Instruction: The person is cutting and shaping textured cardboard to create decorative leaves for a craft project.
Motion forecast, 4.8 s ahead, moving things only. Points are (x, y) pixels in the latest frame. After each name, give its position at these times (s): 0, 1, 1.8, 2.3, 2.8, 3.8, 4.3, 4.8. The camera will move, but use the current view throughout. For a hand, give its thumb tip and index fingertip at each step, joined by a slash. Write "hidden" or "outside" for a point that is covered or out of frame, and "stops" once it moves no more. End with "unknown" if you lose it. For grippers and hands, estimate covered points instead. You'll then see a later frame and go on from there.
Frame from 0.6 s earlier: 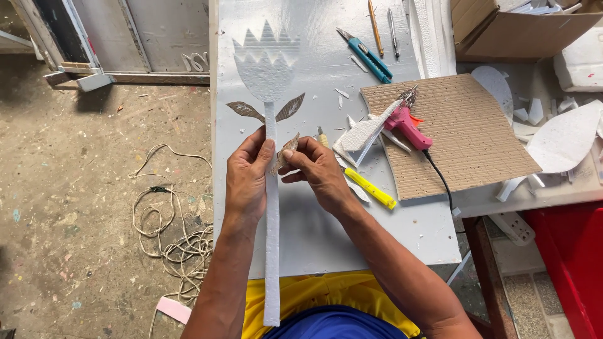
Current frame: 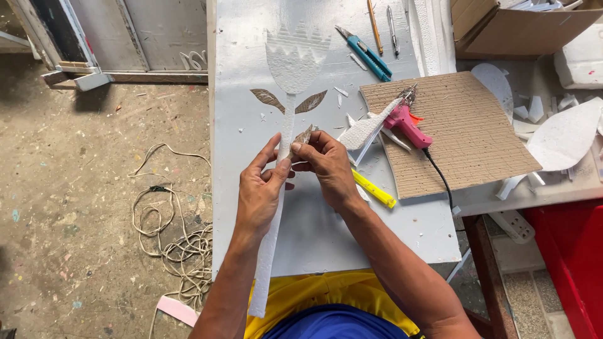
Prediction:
white foam tulip with long stem and brown leaves: (285, 151) (280, 143) (277, 145) (273, 167) (250, 188) stops
loose brown textured cardboard leaf: (301, 142) (297, 139) (299, 138) (307, 135) (272, 128) (274, 127) (276, 128) (279, 130)
yellow utility knife: (371, 188) (371, 188) (371, 188) (371, 188) (348, 170) (302, 133) (291, 141) (295, 144)
left hand: (288, 159)/(278, 136) (284, 153)/(274, 134) (282, 161)/(272, 136) (279, 148)/(269, 139) (270, 115)/(275, 112) (273, 123)/(277, 115) (273, 123)/(277, 114) (277, 127)/(282, 118)
right hand: (289, 144)/(295, 144) (293, 140)/(292, 147) (295, 138)/(296, 143) (304, 138)/(309, 136) (340, 169)/(347, 164) (306, 142)/(302, 143) (292, 150)/(294, 154) (295, 152)/(296, 159)

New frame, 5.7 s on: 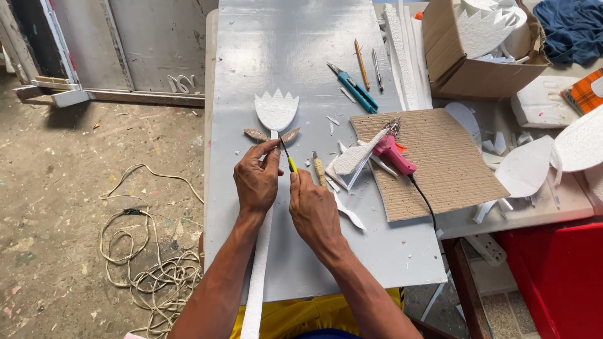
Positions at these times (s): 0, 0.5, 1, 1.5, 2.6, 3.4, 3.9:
loose brown textured cardboard leaf: (277, 151) (279, 152) (281, 154) (272, 152) (282, 161) (289, 160) (290, 159)
yellow utility knife: (292, 166) (290, 157) (290, 157) (287, 173) (305, 195) stops
pink hot glue gun: (390, 150) (390, 150) (390, 150) (390, 150) (414, 116) (335, 147) (335, 146)
left hand: (275, 150)/(279, 141) (278, 148)/(281, 139) (282, 149)/(280, 144) (273, 145)/(273, 143) (283, 149)/(280, 143) (291, 152)/(289, 143) (294, 153)/(292, 145)
right hand: (291, 174)/(291, 180) (290, 165)/(290, 173) (291, 165)/(293, 174) (288, 182)/(292, 193) (408, 124)/(423, 110) (340, 148)/(336, 154) (340, 146)/(336, 151)

